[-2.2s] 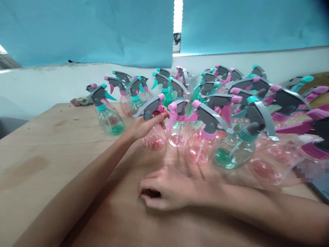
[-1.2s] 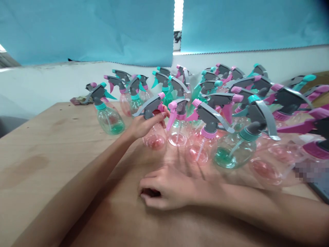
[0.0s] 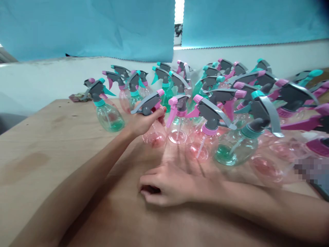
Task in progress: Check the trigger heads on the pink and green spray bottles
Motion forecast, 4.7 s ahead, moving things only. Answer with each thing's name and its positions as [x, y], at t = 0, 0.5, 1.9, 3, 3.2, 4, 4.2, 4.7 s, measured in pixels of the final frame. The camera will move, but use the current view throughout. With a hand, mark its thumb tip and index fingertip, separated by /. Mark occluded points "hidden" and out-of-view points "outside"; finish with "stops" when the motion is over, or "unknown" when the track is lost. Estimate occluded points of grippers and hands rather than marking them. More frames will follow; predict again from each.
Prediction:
left hand: [169, 107]/[161, 119] [168, 108]/[161, 119] [169, 109]/[167, 113] [170, 107]/[167, 113] [169, 107]/[167, 113] [169, 106]/[167, 111] [168, 106]/[167, 110] [170, 106]/[168, 115]

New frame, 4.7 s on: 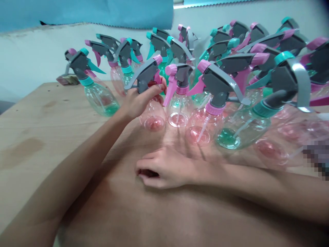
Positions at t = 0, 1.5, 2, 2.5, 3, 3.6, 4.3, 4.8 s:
left hand: [167, 81]/[165, 94] [168, 85]/[168, 94] [167, 84]/[161, 95] [165, 86]/[159, 99] [168, 88]/[163, 99] [167, 89]/[161, 98] [167, 89]/[163, 98] [170, 90]/[163, 101]

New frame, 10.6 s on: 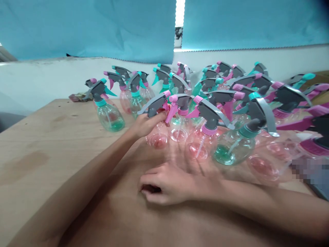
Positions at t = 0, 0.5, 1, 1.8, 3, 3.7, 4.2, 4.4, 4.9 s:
pink spray bottle with grey trigger head: [156, 122] [157, 122] [150, 118] [139, 113] [145, 111] [146, 98] stops

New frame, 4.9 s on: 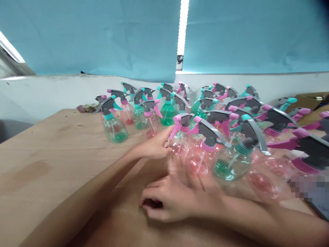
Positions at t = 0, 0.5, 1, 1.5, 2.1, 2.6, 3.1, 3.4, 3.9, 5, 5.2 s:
pale pink spray bottle with grey trigger head: [181, 135] [175, 134] [169, 133] [169, 133] [167, 133] [167, 137] [168, 140] [169, 139] [169, 138] [169, 135] [169, 135]
left hand: [178, 149]/[184, 128] [180, 148]/[178, 129] [181, 135]/[171, 114] [178, 133]/[175, 118] [172, 135]/[169, 124] [168, 140]/[167, 134] [173, 144]/[172, 124] [172, 143]/[169, 122] [171, 142]/[166, 119] [173, 135]/[166, 126] [174, 135]/[166, 129]

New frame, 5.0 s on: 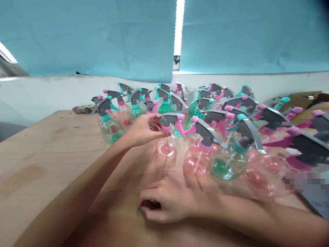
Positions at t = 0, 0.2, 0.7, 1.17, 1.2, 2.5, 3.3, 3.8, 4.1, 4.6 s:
pale pink spray bottle with grey trigger head: [167, 136] [166, 135] [166, 135] [166, 136] [166, 136] [160, 140] [154, 140] stops
left hand: [171, 136]/[164, 126] [171, 136]/[163, 130] [171, 136]/[163, 130] [171, 135]/[162, 130] [172, 135]/[162, 130] [168, 138]/[169, 115] [166, 137]/[176, 127] [168, 137]/[172, 136] [170, 139]/[168, 138] [174, 138]/[166, 137]

